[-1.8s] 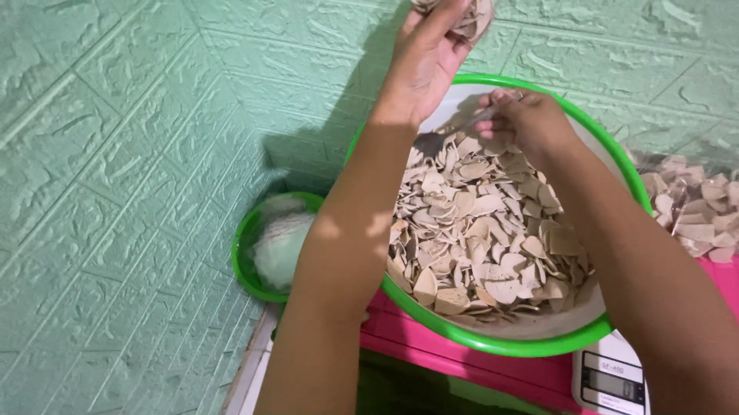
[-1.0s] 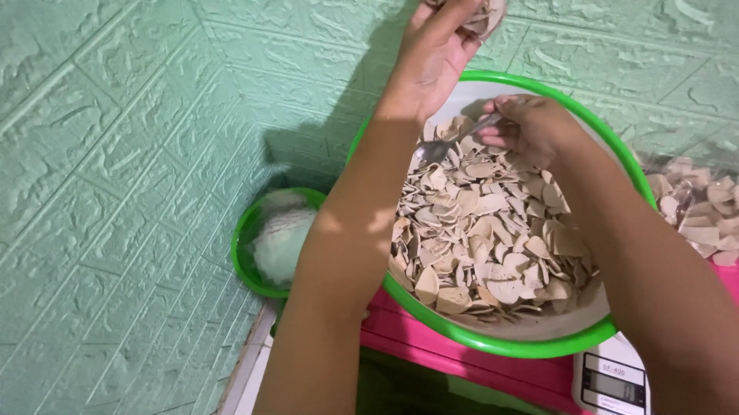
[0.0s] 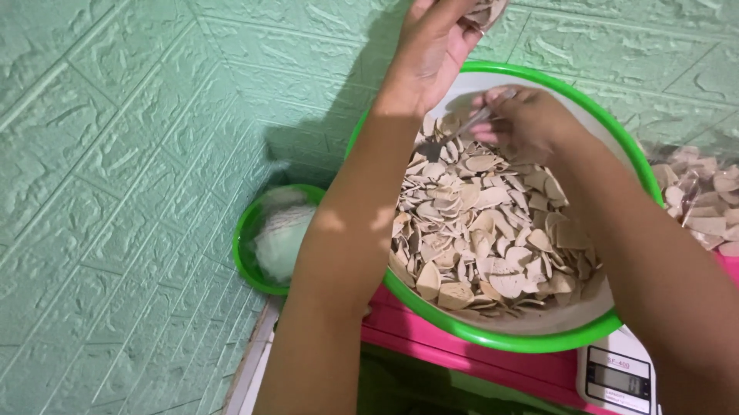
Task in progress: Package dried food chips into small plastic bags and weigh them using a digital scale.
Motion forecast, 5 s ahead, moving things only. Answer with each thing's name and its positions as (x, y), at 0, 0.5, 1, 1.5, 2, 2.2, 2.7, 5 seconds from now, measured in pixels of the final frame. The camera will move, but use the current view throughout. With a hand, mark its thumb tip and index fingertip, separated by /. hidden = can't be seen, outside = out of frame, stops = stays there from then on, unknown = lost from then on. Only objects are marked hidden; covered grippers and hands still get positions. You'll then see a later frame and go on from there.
metal spoon: (460, 129) (451, 135) (460, 118) (554, 83) (648, 48) (637, 39) outside (482, 121)
small clear plastic bag of chips: (483, 10) (482, 13) (477, 12) (482, 30) (488, 86) (505, 91) (500, 31) (478, 17)
left hand: outside outside outside (488, 41)/(485, 35) (489, 97)/(492, 78) (502, 104)/(508, 82) (493, 42)/(501, 37) outside
right hand: (487, 96)/(474, 106) (480, 102)/(464, 115) (506, 78)/(490, 91) (632, 14)/(608, 27) outside outside/(707, 10) outside (534, 66)/(518, 76)

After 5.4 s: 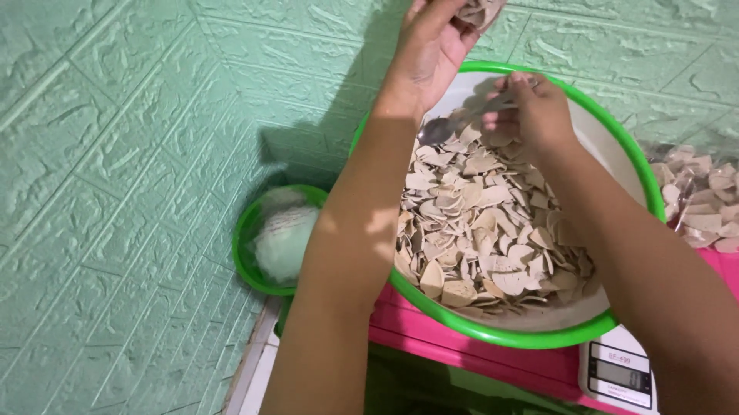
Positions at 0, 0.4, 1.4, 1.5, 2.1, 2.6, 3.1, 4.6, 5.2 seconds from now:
metal spoon: (468, 116) (469, 114) (453, 128) (457, 133) (451, 123) (485, 95) (551, 78) outside (620, 18)
small clear plastic bag of chips: (478, 12) (472, 9) outside outside outside outside (460, 30) (486, 59) outside
right hand: (515, 71)/(498, 85) (512, 66)/(494, 80) (484, 88)/(470, 100) (479, 98)/(466, 107) (484, 86)/(469, 96) (534, 57)/(514, 67) (624, 31)/(600, 14) outside outside

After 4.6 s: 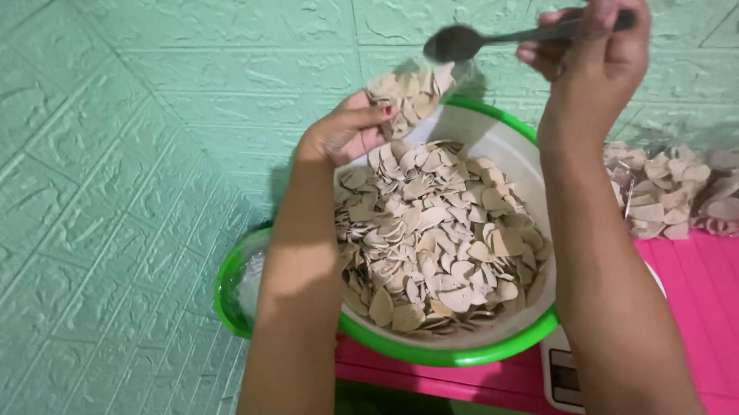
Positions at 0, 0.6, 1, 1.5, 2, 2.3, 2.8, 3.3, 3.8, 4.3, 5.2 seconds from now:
metal spoon: (508, 38) (494, 55) (500, 98) (514, 123) (521, 123) (523, 130) (548, 121) outside (737, 331) (730, 362) outside
small clear plastic bag of chips: (410, 97) (348, 44) (376, 32) (423, 52) (452, 78) (442, 90) (480, 90) (725, 68) (636, 275) (618, 283) (614, 283)
left hand: (394, 118)/(403, 94) (359, 64)/(345, 25) (391, 69)/(368, 12) (430, 83)/(406, 29) (443, 112)/(445, 60) (444, 101)/(448, 64) (449, 140)/(444, 100) (431, 153)/(432, 105) (428, 151)/(429, 112) (428, 150)/(425, 122) (424, 151)/(422, 123)
right hand: (604, 4)/(591, 10) (584, 13)/(567, 13) (549, 24)/(520, 26) (477, 54)/(478, 29) (480, 57)/(482, 52) (467, 85)/(467, 51) (501, 58)/(507, 59) outside (681, 252)/(677, 273) (661, 282)/(651, 302) outside/(738, 325)

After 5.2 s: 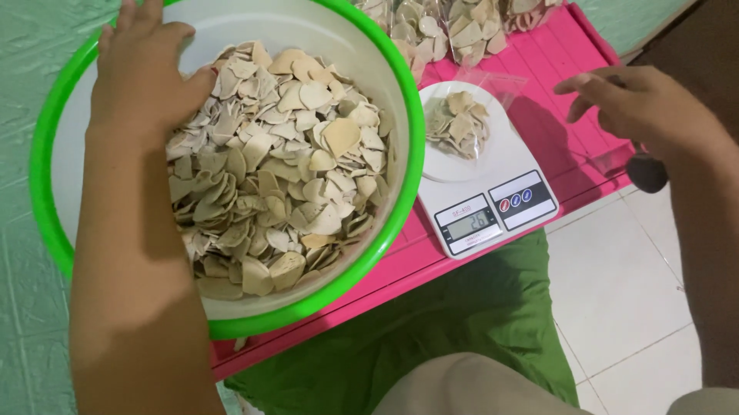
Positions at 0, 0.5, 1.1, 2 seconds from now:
metal spoon: (637, 148) (578, 162) (569, 107) (497, 69)
small clear plastic bag of chips: (460, 122) (460, 122) (467, 89) (408, 64)
right hand: (576, 76)/(559, 106) (514, 97)/(523, 140) (502, 67)/(494, 73) (424, 44)/(422, 53)

